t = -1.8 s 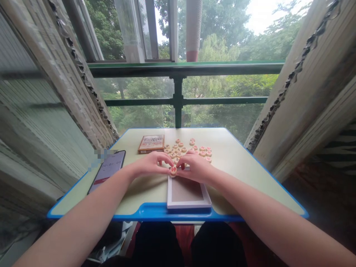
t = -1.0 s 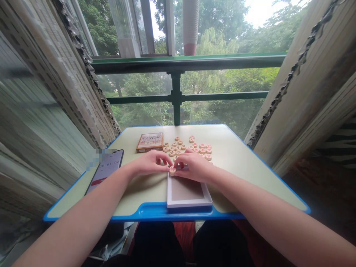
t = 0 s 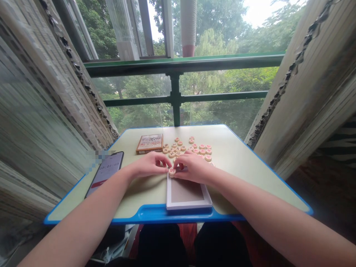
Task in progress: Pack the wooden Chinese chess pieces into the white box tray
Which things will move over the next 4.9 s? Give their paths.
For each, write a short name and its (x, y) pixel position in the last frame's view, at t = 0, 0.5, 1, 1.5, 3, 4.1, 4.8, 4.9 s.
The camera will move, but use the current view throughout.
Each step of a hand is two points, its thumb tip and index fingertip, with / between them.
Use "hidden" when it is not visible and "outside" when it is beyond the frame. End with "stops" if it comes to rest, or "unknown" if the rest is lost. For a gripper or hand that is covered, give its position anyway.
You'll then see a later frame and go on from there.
round wooden chess piece with red 相 character: hidden hidden hidden hidden (187, 143) (169, 187) stops
left hand: (170, 172)/(172, 169) (170, 171)/(172, 169) (170, 161)/(173, 159) (198, 140)/(200, 139) (189, 146)/(188, 143) (169, 186)/(169, 183) (164, 183)/(170, 181) (165, 184)/(170, 183)
right hand: (174, 175)/(176, 170) (173, 175)/(176, 169) (181, 157)/(183, 155) (209, 146)/(206, 145) (188, 144)/(189, 143) (170, 192)/(172, 186) (173, 189)/(174, 187) (173, 188)/(174, 186)

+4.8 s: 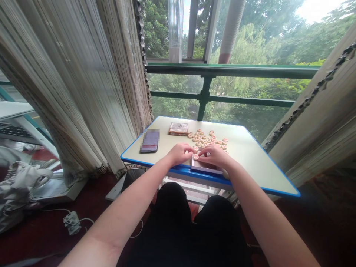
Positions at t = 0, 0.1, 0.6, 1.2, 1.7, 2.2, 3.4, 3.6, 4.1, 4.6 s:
left hand: (192, 153)/(196, 154) (193, 153)/(195, 155) (195, 154)/(195, 157) (194, 154)/(196, 156) (194, 154)/(196, 156) (194, 153)/(196, 155) (193, 152)/(196, 151) (193, 147)/(195, 146) (205, 135)/(207, 135) (213, 137)/(216, 137)
right hand: (198, 158)/(198, 158) (198, 157)/(198, 157) (198, 157)/(198, 157) (198, 156)/(199, 157) (198, 156)/(200, 157) (198, 156)/(199, 157) (200, 154)/(201, 155) (202, 150)/(203, 151) (217, 135)/(216, 137) (225, 140)/(222, 139)

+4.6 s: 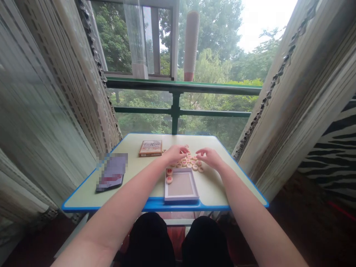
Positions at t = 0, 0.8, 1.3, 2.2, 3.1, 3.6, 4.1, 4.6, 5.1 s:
left hand: (186, 155)/(189, 154) (188, 155)/(191, 154) (187, 156)/(191, 154) (187, 156)/(190, 154) (189, 150)/(190, 149) (182, 151)/(185, 151) (178, 143)/(180, 143) (174, 144)/(177, 143) (174, 144)/(178, 144)
right hand: (198, 156)/(196, 154) (195, 158)/(195, 158) (194, 158)/(195, 157) (199, 156)/(197, 156) (206, 151)/(204, 151) (205, 153)/(203, 152) (197, 149)/(195, 149) (197, 148)/(196, 148) (201, 148)/(198, 148)

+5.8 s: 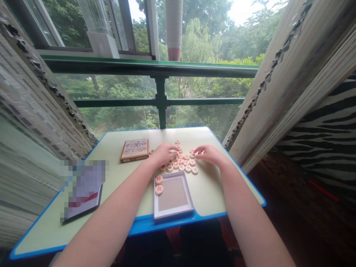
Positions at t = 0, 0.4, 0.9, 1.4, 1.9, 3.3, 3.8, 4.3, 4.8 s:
left hand: (178, 153)/(179, 152) (180, 156)/(181, 157) (181, 155)/(181, 155) (181, 155)/(181, 155) (179, 157)/(180, 158) (177, 165)/(176, 163) (183, 162)/(183, 162) (181, 158)/(185, 159) (182, 159)/(188, 161)
right hand: (195, 157)/(193, 155) (191, 156)/(190, 154) (186, 157)/(185, 155) (186, 156)/(186, 155) (187, 158)/(185, 157) (187, 163)/(186, 162) (195, 165)/(194, 162) stops

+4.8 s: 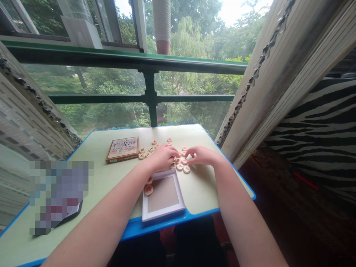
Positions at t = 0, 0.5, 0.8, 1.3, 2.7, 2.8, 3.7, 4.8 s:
left hand: (173, 157)/(180, 159) (166, 154)/(174, 153) (164, 154)/(173, 154) (146, 143)/(155, 140) (168, 144)/(170, 143) (168, 144)/(169, 145) (171, 145)/(172, 146) (170, 146)/(171, 145)
right hand: (188, 164)/(186, 159) (188, 164)/(185, 160) (190, 164)/(187, 159) (185, 145)/(182, 144) (175, 146)/(174, 146) stops

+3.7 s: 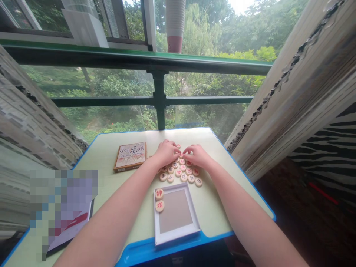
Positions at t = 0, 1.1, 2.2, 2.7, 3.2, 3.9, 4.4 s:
round wooden chess piece with red character: (181, 155) (181, 154) (183, 144) (176, 150) (167, 178) (158, 204) (158, 204)
left hand: (180, 154)/(181, 154) (179, 154)/(180, 153) (182, 144)/(181, 144) (175, 151)/(175, 150) (165, 182)/(164, 178) (157, 213)/(156, 203) (153, 209)/(155, 206)
right hand: (182, 155)/(183, 155) (183, 155)/(182, 154) (185, 145)/(184, 142) (179, 152)/(178, 150) (169, 183)/(170, 178) (160, 211)/(164, 205) (159, 215)/(163, 207)

